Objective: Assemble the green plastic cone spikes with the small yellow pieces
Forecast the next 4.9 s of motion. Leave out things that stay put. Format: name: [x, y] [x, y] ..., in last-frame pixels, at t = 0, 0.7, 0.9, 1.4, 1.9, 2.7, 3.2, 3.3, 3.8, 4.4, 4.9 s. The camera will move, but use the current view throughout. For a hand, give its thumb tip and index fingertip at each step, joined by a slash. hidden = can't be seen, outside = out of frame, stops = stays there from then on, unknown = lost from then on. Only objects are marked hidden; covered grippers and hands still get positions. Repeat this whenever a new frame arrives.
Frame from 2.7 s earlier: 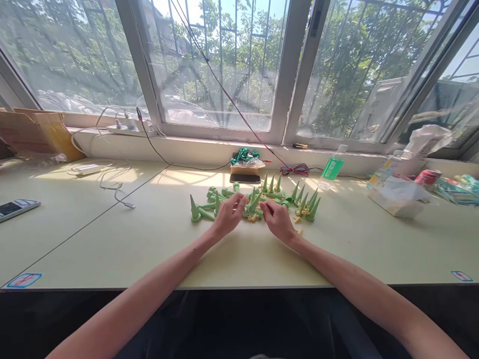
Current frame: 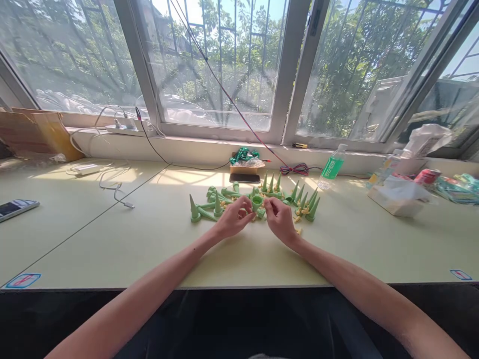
green plastic cone spike: [257, 202] [256, 213] [254, 211] [254, 207] [256, 210] [255, 204] [258, 203] [259, 204] [257, 213] [254, 209] [254, 209]
left hand: [258, 214]/[250, 211] [256, 206]/[252, 217] [258, 214]/[251, 217] [256, 211]/[254, 206] [255, 204]/[250, 225] [258, 215]/[254, 207] [256, 210]/[251, 210] [253, 203]/[250, 218] [255, 206]/[251, 222] [258, 218]/[257, 215] [256, 213]/[258, 208]

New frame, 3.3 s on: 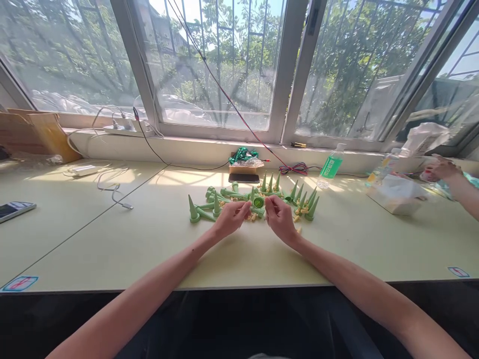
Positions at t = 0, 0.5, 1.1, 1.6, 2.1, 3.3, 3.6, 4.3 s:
green plastic cone spike: [258, 203] [256, 213] [254, 209] [253, 209] [257, 211] [256, 212] [255, 206] [256, 205]
left hand: [252, 203]/[249, 218] [254, 206]/[250, 222] [257, 218]/[256, 214] [255, 213]/[257, 207] [254, 206]/[252, 228] [259, 218]/[261, 212] [257, 215]/[258, 204] [253, 208]/[248, 223]
right hand: [266, 200]/[267, 209] [261, 203]/[263, 212] [259, 207]/[267, 219] [260, 204]/[264, 216] [261, 203]/[263, 212] stops

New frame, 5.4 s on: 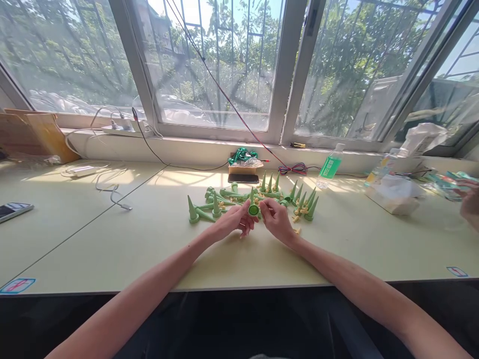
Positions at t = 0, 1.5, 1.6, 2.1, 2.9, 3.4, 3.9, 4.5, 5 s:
left hand: [252, 200]/[257, 224] [255, 215]/[255, 213] [255, 215]/[255, 212] [256, 211]/[256, 204] [252, 205]/[249, 222] [258, 218]/[255, 217] [254, 208]/[252, 205] [251, 201]/[254, 219] [255, 208]/[255, 216]
right hand: [260, 204]/[262, 213] [258, 202]/[263, 214] [258, 202]/[264, 216] [262, 199]/[267, 216] [259, 203]/[263, 218] [261, 202]/[268, 223] [266, 199]/[267, 215] stops

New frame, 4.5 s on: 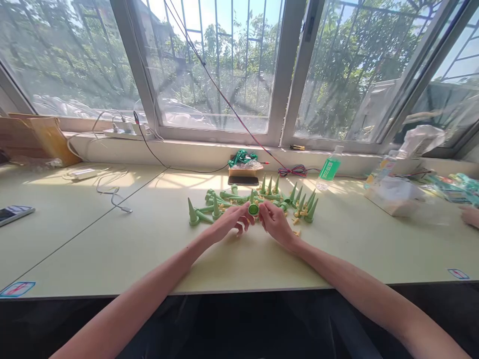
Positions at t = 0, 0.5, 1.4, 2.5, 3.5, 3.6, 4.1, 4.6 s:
left hand: [251, 203]/[255, 222] [255, 210]/[255, 218] [254, 214]/[252, 209] [255, 206]/[253, 210] [253, 205]/[250, 207] [248, 199]/[248, 217] [244, 196]/[254, 230] [248, 200]/[257, 227]

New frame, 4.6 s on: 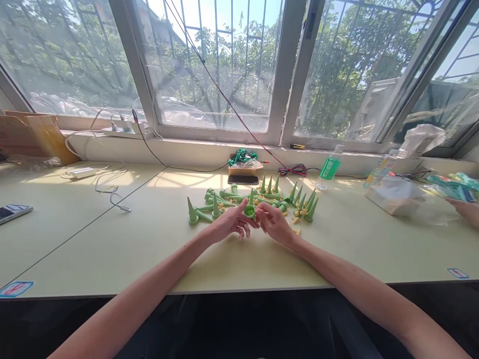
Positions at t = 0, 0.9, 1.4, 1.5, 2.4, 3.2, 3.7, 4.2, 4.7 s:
left hand: [248, 199]/[256, 226] [260, 227]/[253, 225] [249, 200]/[246, 214] [247, 198]/[242, 220] [248, 197]/[249, 224] [254, 207]/[251, 226] [261, 221]/[250, 229] [262, 223]/[259, 225] [244, 198]/[245, 230]

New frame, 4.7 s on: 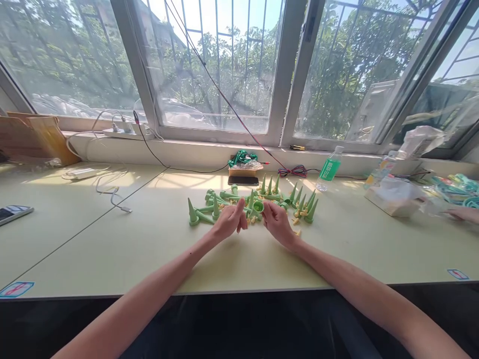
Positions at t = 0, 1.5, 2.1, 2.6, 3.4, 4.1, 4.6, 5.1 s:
green plastic cone spike: [257, 207] [252, 213] [251, 212] [255, 221] [259, 205] [254, 213] [254, 215] [257, 208]
left hand: [245, 199]/[246, 231] [261, 225]/[256, 221] [251, 203]/[252, 231] [261, 223]/[251, 230] [255, 208]/[252, 215] [250, 203]/[260, 232] [261, 230]/[256, 228] [257, 213]/[253, 210]
right hand: [263, 204]/[267, 217] [257, 207]/[264, 223] [256, 209]/[261, 219] [259, 207]/[263, 221] [267, 199]/[267, 213] [260, 207]/[263, 221] [256, 210]/[266, 226] [265, 201]/[267, 217]

